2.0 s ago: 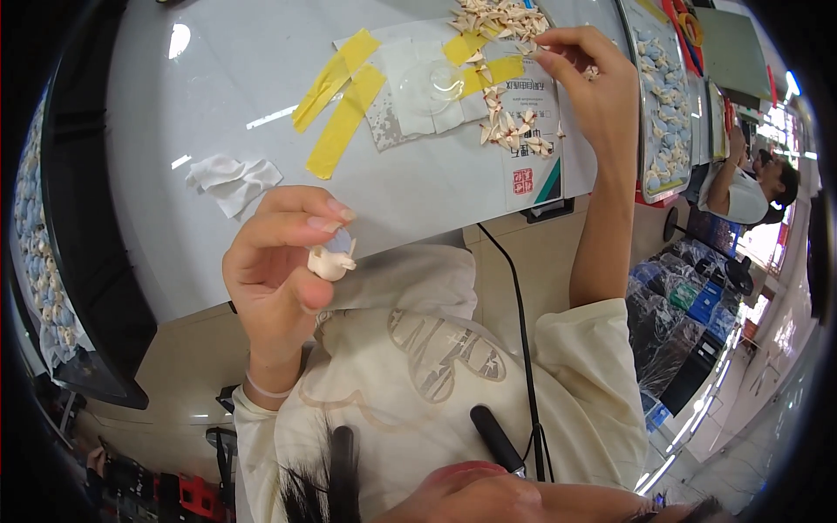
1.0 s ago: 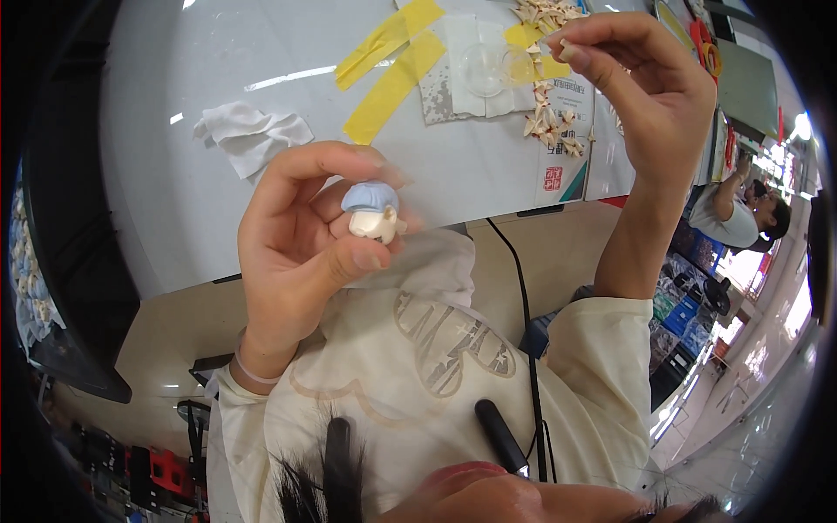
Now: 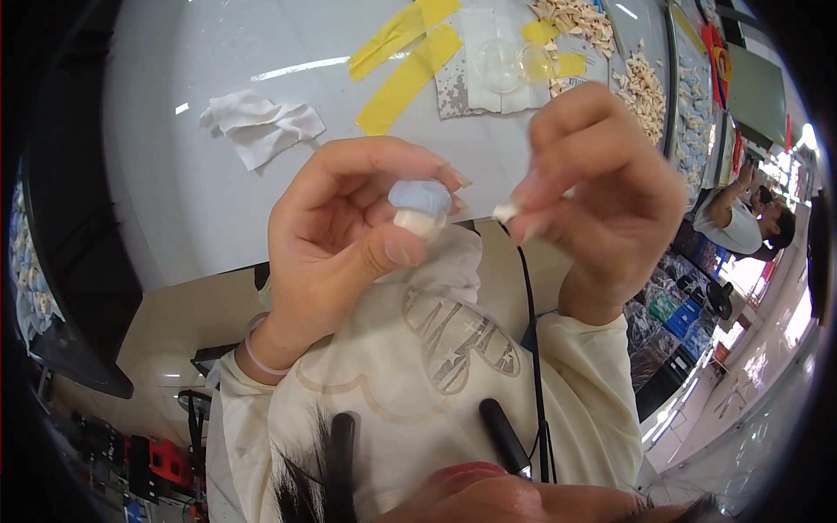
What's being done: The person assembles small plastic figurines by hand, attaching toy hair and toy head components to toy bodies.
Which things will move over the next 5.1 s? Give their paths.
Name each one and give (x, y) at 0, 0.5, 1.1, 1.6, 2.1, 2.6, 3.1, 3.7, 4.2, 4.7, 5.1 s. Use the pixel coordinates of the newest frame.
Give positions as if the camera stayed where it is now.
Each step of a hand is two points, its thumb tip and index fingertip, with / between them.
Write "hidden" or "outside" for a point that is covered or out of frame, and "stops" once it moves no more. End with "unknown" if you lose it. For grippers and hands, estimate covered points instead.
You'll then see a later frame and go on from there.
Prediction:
blue-haired toy head: (420, 208) (446, 256) (453, 244) (442, 252) (449, 224) hidden hidden hidden hidden hidden hidden
blue-haired toy head: hidden hidden hidden hidden hidden hidden hidden (249, 420) (395, 209) (403, 230) (397, 222)
small pointed toy ear: (505, 212) (478, 248) (479, 250) (468, 254) hidden hidden hidden hidden hidden hidden hidden
small pointed toy ear: hidden hidden hidden hidden hidden hidden hidden (618, 138) (576, 168) (600, 110) (531, 45)
left hand: (423, 250)/(419, 157) (459, 290)/(447, 222) (459, 284)/(454, 200) (448, 294)/(443, 207) (439, 249)/(433, 135) unknown
right hand: (500, 236)/(540, 191) (456, 254)/(514, 246) (463, 284)/(503, 228) (447, 294)/(495, 245) (434, 276)/(459, 196) (703, 164)/(724, 157) (621, 83)/(624, 71) (630, 138)/(626, 126) (566, 176)/(575, 156) (609, 111)/(619, 102) (547, 39)/(567, 39)

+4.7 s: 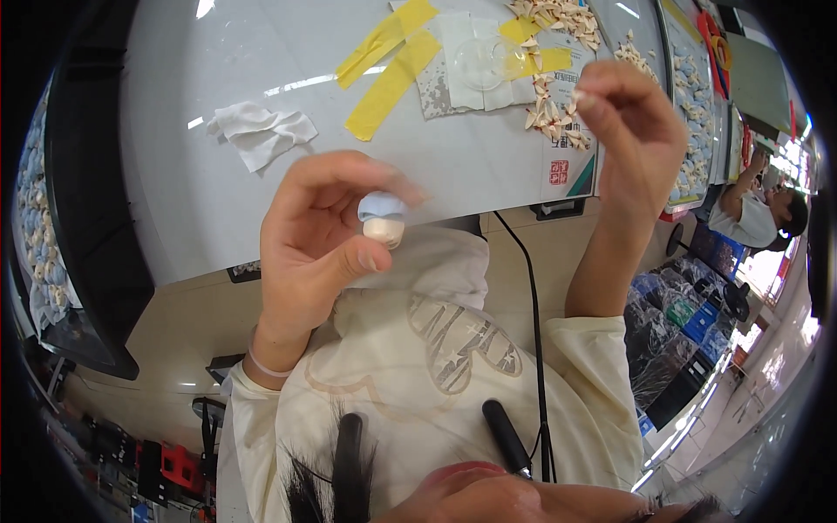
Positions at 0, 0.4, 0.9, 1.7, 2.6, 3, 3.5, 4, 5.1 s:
blue-haired toy head: (382, 218) (375, 210) (385, 197) (429, 228) (401, 221) (407, 220) (418, 257) (406, 228) (365, 208)
small pointed toy ear: (577, 97) (503, 41) (499, 55) (469, 233) (533, 248) (474, 234) (447, 239) (437, 218) (388, 226)
left hand: (379, 250)/(370, 178) (379, 262)/(373, 182) (387, 235)/(373, 168) (447, 273)/(431, 189) (432, 268)/(418, 183) (415, 254)/(397, 169) (418, 259)/(414, 229) (418, 258)/(395, 194) (327, 238)/(376, 160)
right hand: (586, 97)/(595, 86) (517, 33)/(536, 31) (565, 80)/(579, 70) (471, 242)/(489, 215) (512, 255)/(544, 226) (469, 245)/(498, 215) (423, 248)/(471, 230) (434, 218)/(446, 199) (596, 98)/(598, 88)

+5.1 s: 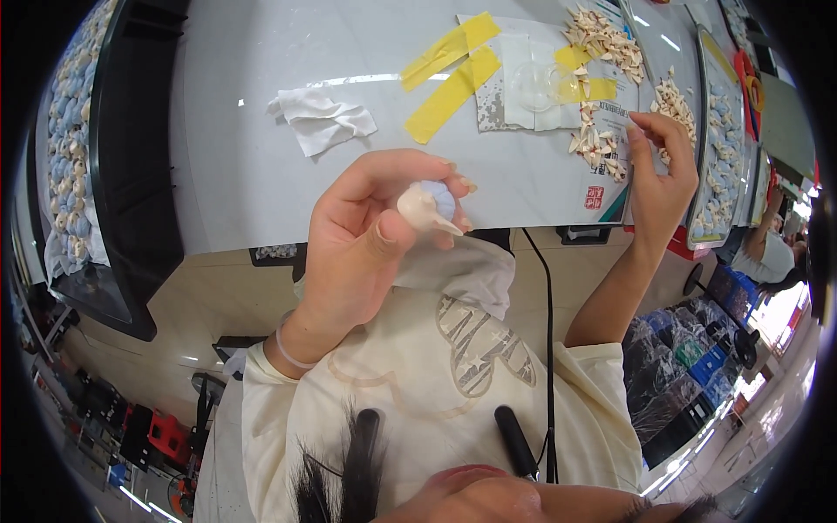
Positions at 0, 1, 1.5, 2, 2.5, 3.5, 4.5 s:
blue-haired toy head: (426, 205) (420, 194) (409, 188) (405, 188) (388, 184) (426, 197) (409, 179)
small pointed toy ear: (446, 225) (442, 207) (433, 201) (430, 199) (410, 195) hidden hidden
small pointed toy ear: hidden hidden hidden (640, 157) (631, 146) (604, 118) (593, 94)
left hand: (394, 227)/(437, 163) (404, 226)/(408, 153) (397, 218)/(401, 152) (389, 213)/(399, 148) (378, 212)/(376, 148) (414, 210)/(430, 150) (382, 189)/(429, 142)
right hand: (636, 131)/(639, 121) (619, 156)/(621, 145) (662, 157)/(658, 147) (665, 162)/(659, 154) (578, 218)/(568, 214) (617, 118)/(619, 101) (600, 103)/(609, 87)

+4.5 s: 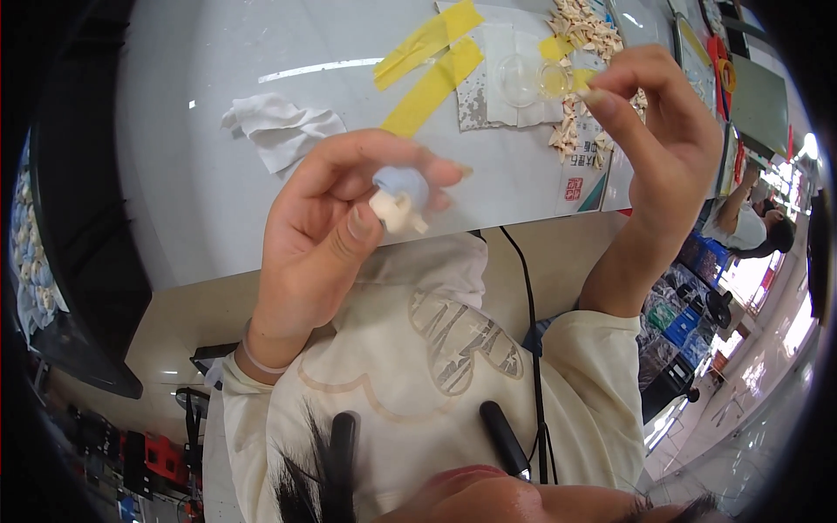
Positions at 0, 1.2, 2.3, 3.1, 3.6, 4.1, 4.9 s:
blue-haired toy head: (399, 199) (467, 274) (469, 240) (476, 243) (502, 229) (692, 193) hidden
small pointed toy ear: (585, 93) (489, 276) (496, 245) hidden hidden hidden hidden
left hand: (374, 217)/(413, 150) (471, 320)/(465, 235) (439, 251)/(458, 155) (455, 259)/(452, 170) (331, 231)/(289, 190) unknown
right hand: (592, 103)/(602, 87) (485, 291)/(518, 271) (447, 266)/(477, 203) (471, 247)/(485, 220) (494, 236)/(513, 210) (686, 180)/(707, 174) (657, 141)/(661, 134)

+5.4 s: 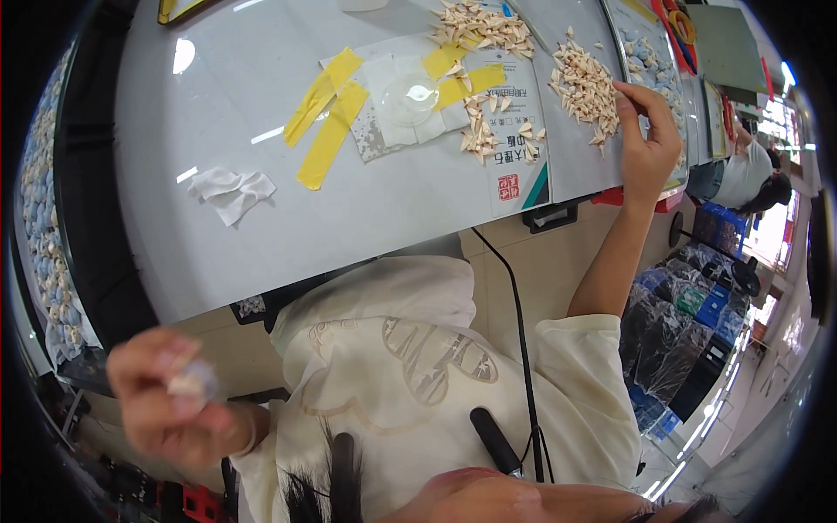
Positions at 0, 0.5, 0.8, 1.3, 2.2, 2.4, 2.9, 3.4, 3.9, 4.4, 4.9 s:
blue-haired toy head: (192, 384) (333, 208) (327, 204) (327, 201) (359, 226) (373, 246) (390, 266) (387, 267) (352, 253) (345, 248) (361, 267)
small pointed toy ear: hidden (629, 111) (592, 102) (438, 73) (389, 235) (395, 243) (411, 267) (409, 271) (450, 252) (393, 262) (382, 269)
left hand: (235, 420)/(188, 398) (335, 230)/(332, 179) (321, 229)/(323, 176) (327, 221)/(332, 172) (366, 268)/(353, 191) (385, 278)/(369, 210) (401, 292)/(383, 241) (396, 292)/(380, 239) (376, 298)/(353, 224) (375, 304)/(347, 223) (392, 319)/(353, 240)
right hand: (626, 97)/(625, 89) (641, 109)/(644, 100) (593, 101)/(601, 82) (456, 73)/(453, 58) (384, 254)/(411, 211) (389, 258)/(407, 221) (401, 285)/(426, 248) (397, 289)/(423, 256) (457, 257)/(478, 229) (388, 274)/(405, 240) (369, 278)/(399, 251)

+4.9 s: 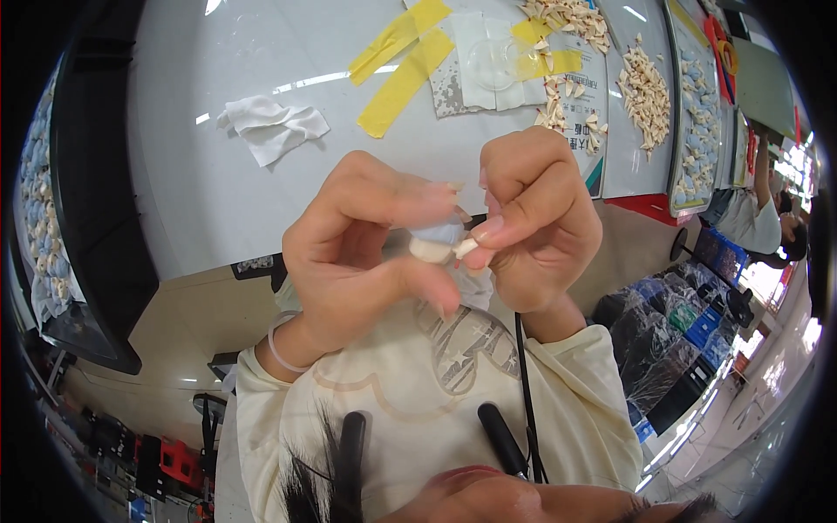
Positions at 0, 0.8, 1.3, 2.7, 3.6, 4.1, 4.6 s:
blue-haired toy head: (434, 241) (394, 219) (414, 208) (449, 248) (339, 175) (356, 178) (372, 197)
small pointed toy ear: (464, 247) (498, 235) (492, 243) (474, 255) (326, 193) (337, 187) (348, 211)
small pointed toy ear: hidden hidden hidden hidden hidden (591, 82) (619, 150)
left hand: (459, 304)/(432, 208) (442, 272)/(417, 194) (429, 261)/(422, 187) (442, 269)/(439, 225) (326, 209)/(314, 149) (344, 209)/(342, 138) (391, 226)/(363, 164)
right hand: (443, 255)/(491, 230) (480, 245)/(518, 216) (473, 256)/(509, 218) (459, 267)/(493, 240) (624, 113)/(634, 101) (608, 92)/(607, 84) (630, 157)/(607, 132)

